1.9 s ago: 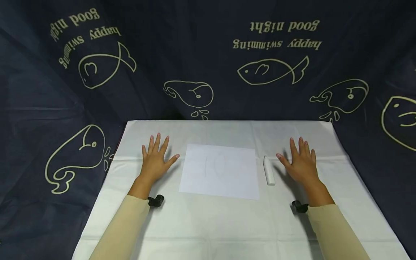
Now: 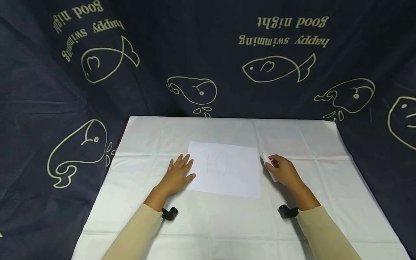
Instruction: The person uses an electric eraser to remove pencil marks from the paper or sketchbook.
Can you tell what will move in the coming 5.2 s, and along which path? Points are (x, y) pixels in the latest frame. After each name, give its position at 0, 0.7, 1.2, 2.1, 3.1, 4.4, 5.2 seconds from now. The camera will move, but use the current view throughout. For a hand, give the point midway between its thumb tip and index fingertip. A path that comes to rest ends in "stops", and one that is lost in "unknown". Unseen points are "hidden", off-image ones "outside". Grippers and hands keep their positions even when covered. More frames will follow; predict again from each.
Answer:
white electric eraser: (268, 167) (259, 165) (248, 171) (244, 173) (243, 172) stops
right hand: (271, 162) (260, 167) (249, 173) (246, 175) (245, 173) stops

